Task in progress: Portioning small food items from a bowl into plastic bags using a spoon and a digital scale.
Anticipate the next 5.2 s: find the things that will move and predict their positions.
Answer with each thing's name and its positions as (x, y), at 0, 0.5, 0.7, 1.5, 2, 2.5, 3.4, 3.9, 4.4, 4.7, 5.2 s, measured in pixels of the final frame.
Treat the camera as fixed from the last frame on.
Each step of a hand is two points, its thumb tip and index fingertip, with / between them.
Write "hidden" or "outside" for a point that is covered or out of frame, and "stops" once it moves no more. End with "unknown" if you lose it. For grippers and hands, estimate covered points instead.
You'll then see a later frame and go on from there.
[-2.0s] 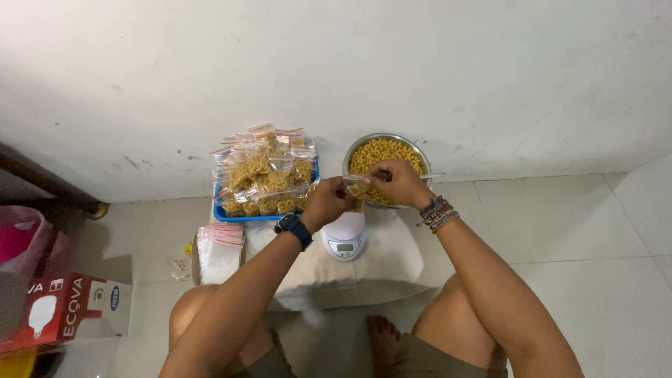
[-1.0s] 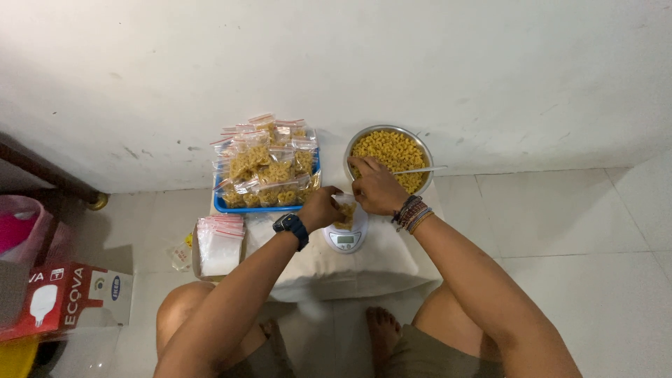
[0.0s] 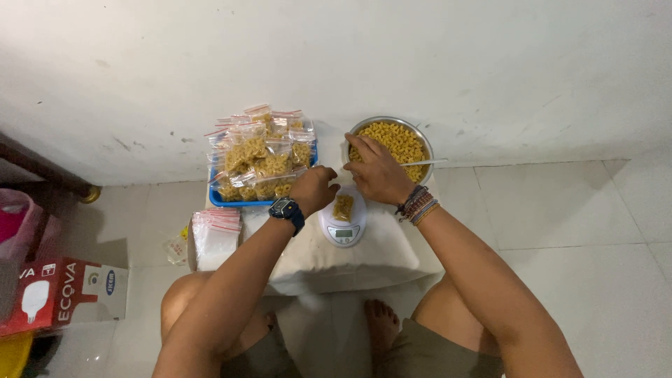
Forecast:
small zip bag filled with yellow snacks: (343, 207) (343, 207) (343, 207) (343, 207) (343, 207) (343, 210) (360, 172) (374, 167) (382, 166) stops
left hand: (336, 187)/(335, 177) (335, 189)/(336, 180) (336, 189)/(336, 181) (336, 191)/(335, 184) (334, 191)/(331, 187) (333, 183)/(329, 181) (345, 163)/(346, 159) (379, 166)/(384, 160) (383, 158)/(389, 161) (385, 161)/(389, 160) (384, 158)/(385, 171)
right hand: (355, 172)/(345, 168) (381, 163)/(370, 153) (384, 162)/(374, 152) (382, 166)/(374, 156) (384, 168)/(374, 160) (385, 169)/(375, 162) (370, 163)/(367, 167) (388, 150)/(383, 150) (394, 152)/(392, 147) (396, 151)/(396, 148) (396, 158)/(396, 153)

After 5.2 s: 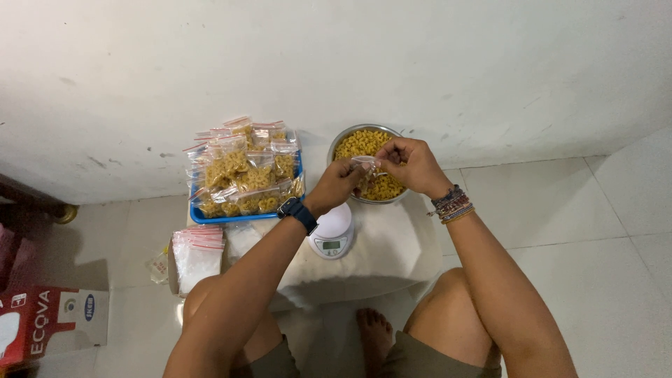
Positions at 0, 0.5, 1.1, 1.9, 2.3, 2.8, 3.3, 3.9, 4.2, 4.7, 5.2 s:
small zip bag filled with yellow snacks: (366, 173) (367, 172) (368, 177) (368, 178) (367, 179) (369, 182) (369, 183) (367, 185) (368, 187) (364, 182) (356, 177)
left hand: (368, 164)/(370, 177) (368, 167)/(372, 177) (373, 172)/(380, 171) (377, 169)/(377, 184) (373, 172)/(377, 181) (381, 176)/(373, 195) (377, 181)/(373, 195) (374, 185)/(373, 194) (374, 187)/(375, 195) (367, 182)/(367, 193) (366, 174)/(369, 180)
right hand: (380, 163)/(380, 159) (382, 165)/(382, 161) (382, 162)/(382, 159) (380, 165)/(381, 162) (375, 167)/(377, 165) (373, 169)/(375, 169) (370, 171)/(372, 171) (363, 172)/(365, 174) (356, 172)/(363, 174) (359, 172)/(364, 168) (364, 167)/(366, 168)

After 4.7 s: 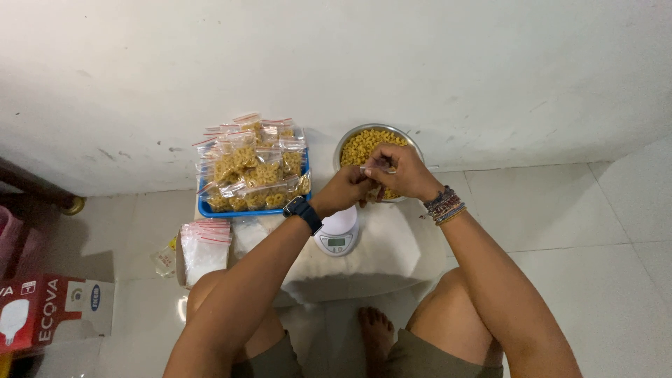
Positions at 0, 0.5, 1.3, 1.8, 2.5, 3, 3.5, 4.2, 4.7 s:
small zip bag filled with yellow snacks: (371, 182) (362, 176) (271, 159) (229, 174) (239, 161) (263, 142) (261, 144) (256, 151) (256, 151)
left hand: (374, 182)/(374, 192) (373, 173)/(375, 179) (284, 153)/(279, 145) (237, 176)/(230, 174) (242, 161)/(237, 156) (258, 142)/(263, 124) (267, 144)/(259, 135) (272, 243)/(269, 222) (275, 225)/(276, 224)
right hand: (366, 171)/(371, 168) (371, 166)/(373, 167) (371, 161)/(371, 154) (368, 163)/(367, 156) (370, 168)/(368, 160) stops

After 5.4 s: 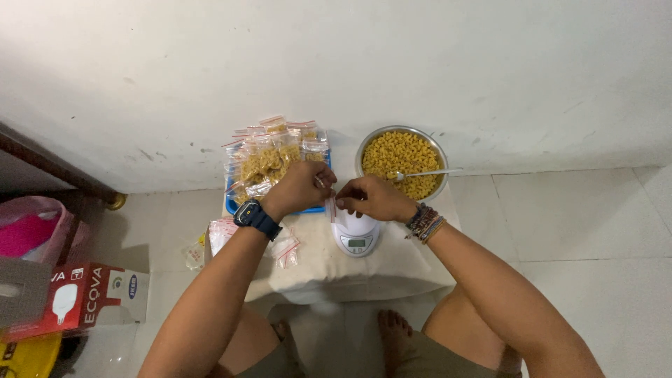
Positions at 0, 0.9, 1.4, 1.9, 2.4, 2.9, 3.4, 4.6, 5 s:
metal spoon: (421, 173) (421, 173) (421, 173) (421, 173) (421, 173) (421, 173) (421, 173) (434, 158) (423, 180)
small clear zip bag with red seal: (332, 203) (324, 208) (330, 195) (356, 190) (377, 177) (379, 171) (381, 173) (384, 166) (384, 166)
empty clear zip bag with red seal: (332, 208) (310, 229) (318, 266) stops
left hand: (327, 191)/(330, 182) (316, 213)/(312, 208) (318, 191)/(315, 194) (346, 177)/(351, 183) (383, 187)/(378, 147) (387, 183)/(382, 150) (390, 180)/(393, 153) (390, 176)/(390, 149) (392, 176)/(387, 149)
right hand: (340, 203)/(341, 201) (329, 215)/(327, 215) (336, 193)/(334, 197) (363, 186)/(361, 178) (387, 172)/(385, 176) (391, 163)/(390, 167) (395, 167)/(387, 165) (442, 173)/(438, 164) (424, 184)/(429, 188)

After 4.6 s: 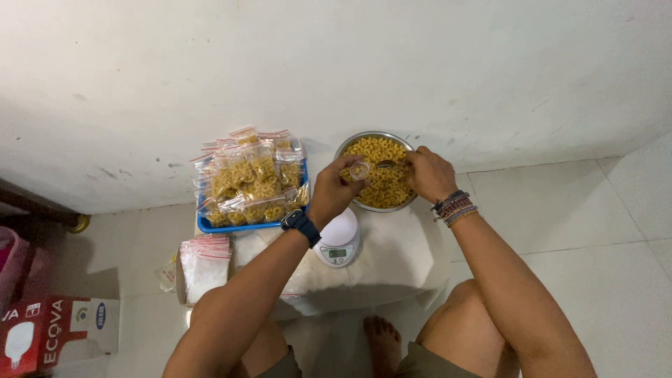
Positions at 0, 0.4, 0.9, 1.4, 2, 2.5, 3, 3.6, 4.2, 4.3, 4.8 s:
metal spoon: (402, 164) (393, 187) (403, 174) (396, 170) (405, 182) (398, 190) (407, 170) (391, 166) (393, 187) (390, 190) (396, 183)
small clear zip bag with red seal: (357, 172) (357, 172) (358, 172) (370, 178) (361, 167) (360, 169) (363, 173) (366, 175) (361, 172) stops
right hand: (415, 175)/(410, 166) (398, 186)/(404, 190) (413, 172)/(412, 174) (401, 169)/(406, 173) (414, 182)/(420, 181) (405, 186)/(408, 190) (418, 168)/(417, 171) (391, 164)/(399, 169) (403, 190)/(406, 192) (399, 192)/(401, 194) (409, 181)/(406, 179)

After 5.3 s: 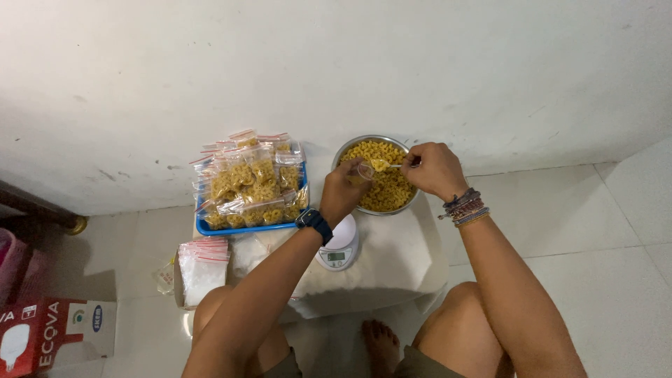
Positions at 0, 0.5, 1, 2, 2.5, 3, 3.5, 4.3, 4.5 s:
metal spoon: (398, 166) (397, 155) (389, 186) (392, 167) (402, 166) (391, 189) (402, 168) (390, 164) (401, 161)
left hand: (369, 182)/(360, 158) (368, 179)/(359, 156) (368, 177)/(355, 155) (368, 180)/(360, 158) (367, 169)/(351, 153) (367, 166)/(349, 152) (365, 174)/(352, 152) (370, 182)/(360, 160) (367, 173)/(360, 158)
right hand: (410, 161)/(409, 169) (406, 152)/(407, 158) (395, 186)/(399, 192) (400, 165)/(399, 166) (414, 166)/(415, 169) (397, 190)/(397, 186) (417, 166)/(416, 171) (397, 161)/(402, 163) (411, 163)/(416, 165)

